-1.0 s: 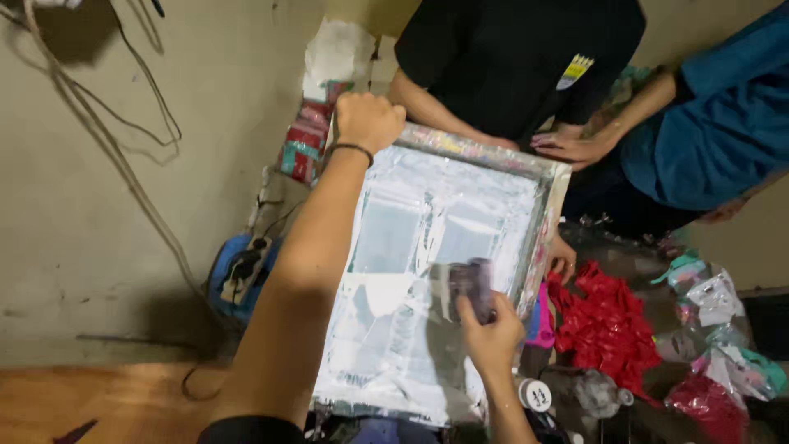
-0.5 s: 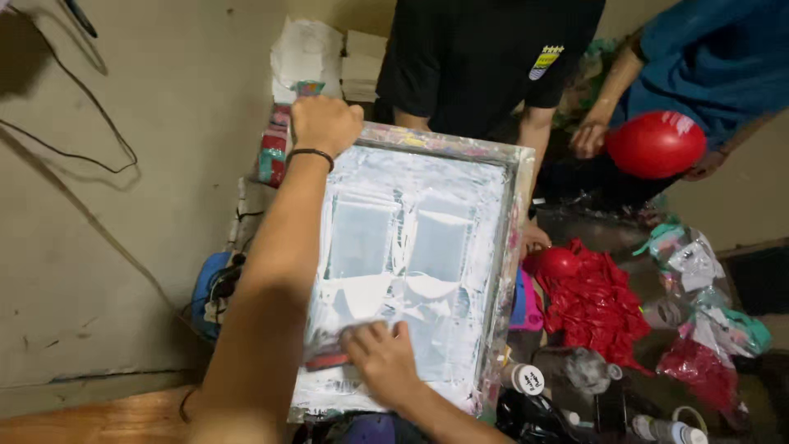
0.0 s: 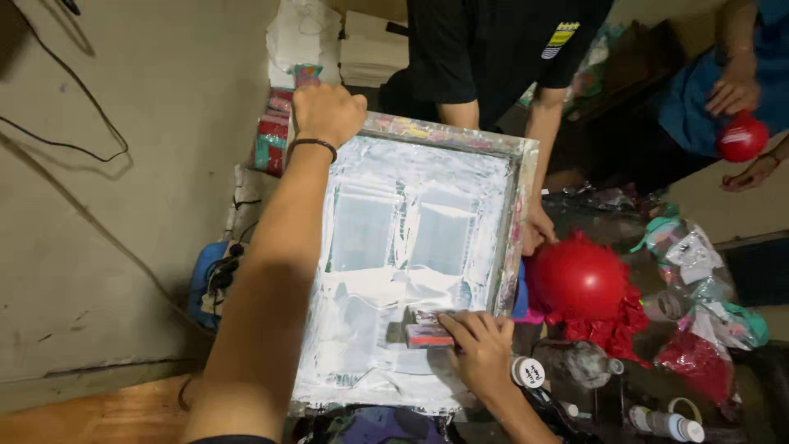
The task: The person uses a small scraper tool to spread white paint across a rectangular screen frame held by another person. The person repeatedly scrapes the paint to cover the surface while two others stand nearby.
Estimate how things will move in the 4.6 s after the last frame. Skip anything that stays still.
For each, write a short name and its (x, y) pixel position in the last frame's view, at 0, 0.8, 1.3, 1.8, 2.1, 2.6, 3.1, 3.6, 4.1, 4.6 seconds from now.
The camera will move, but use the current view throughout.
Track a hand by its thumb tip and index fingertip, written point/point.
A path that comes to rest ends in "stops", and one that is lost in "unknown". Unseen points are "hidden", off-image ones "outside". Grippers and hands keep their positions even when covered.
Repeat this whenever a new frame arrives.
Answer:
rectangular screen printing frame: (407, 266) (396, 283) (396, 279) (398, 274) (395, 277) (395, 271) (397, 278) (397, 272) (394, 277) (389, 272)
small scraper with red stripe: (432, 329) (454, 210) (423, 219) (426, 243) (381, 204) (356, 203) (350, 254) (366, 283) (487, 287) (482, 290)
left hand: (354, 94)/(340, 112) (352, 103)/(337, 119) (356, 134)/(343, 149) (355, 111)/(347, 123) (358, 95)/(345, 114) (361, 104)/(351, 119) (359, 140)/(351, 149) (360, 110)/(347, 119) (370, 101)/(348, 114) (348, 105)/(320, 112)
right hand: (448, 344)/(441, 316) (470, 229)/(466, 203) (445, 241)/(439, 220) (428, 261)/(439, 256) (400, 230)/(396, 197) (382, 212)/(365, 197) (362, 262)/(353, 245) (386, 295)/(376, 272) (487, 294)/(495, 282) (485, 300)/(490, 289)

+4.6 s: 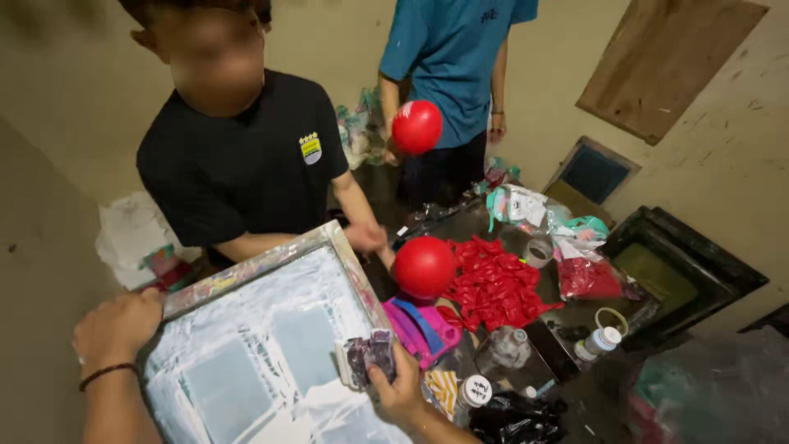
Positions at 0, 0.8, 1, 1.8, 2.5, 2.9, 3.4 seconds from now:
rectangular screen printing frame: (291, 401) (290, 407) (294, 403) (315, 396) (295, 397) (301, 399) (320, 389)
small scraper with red stripe: (367, 359) (329, 406) (310, 383) (317, 391) outside (195, 379) (226, 358)
left hand: (146, 292)/(131, 312) (129, 286)/(128, 305) (136, 284)/(138, 302) (202, 301)/(203, 315) (149, 278)/(153, 291) (166, 273)/(169, 288) (213, 296)/(213, 305)
right hand: (373, 366)/(376, 352) (350, 404)/(332, 388) (325, 368)/(307, 365) (338, 387)/(324, 380) outside (223, 370)/(214, 367) (243, 352)/(235, 352)

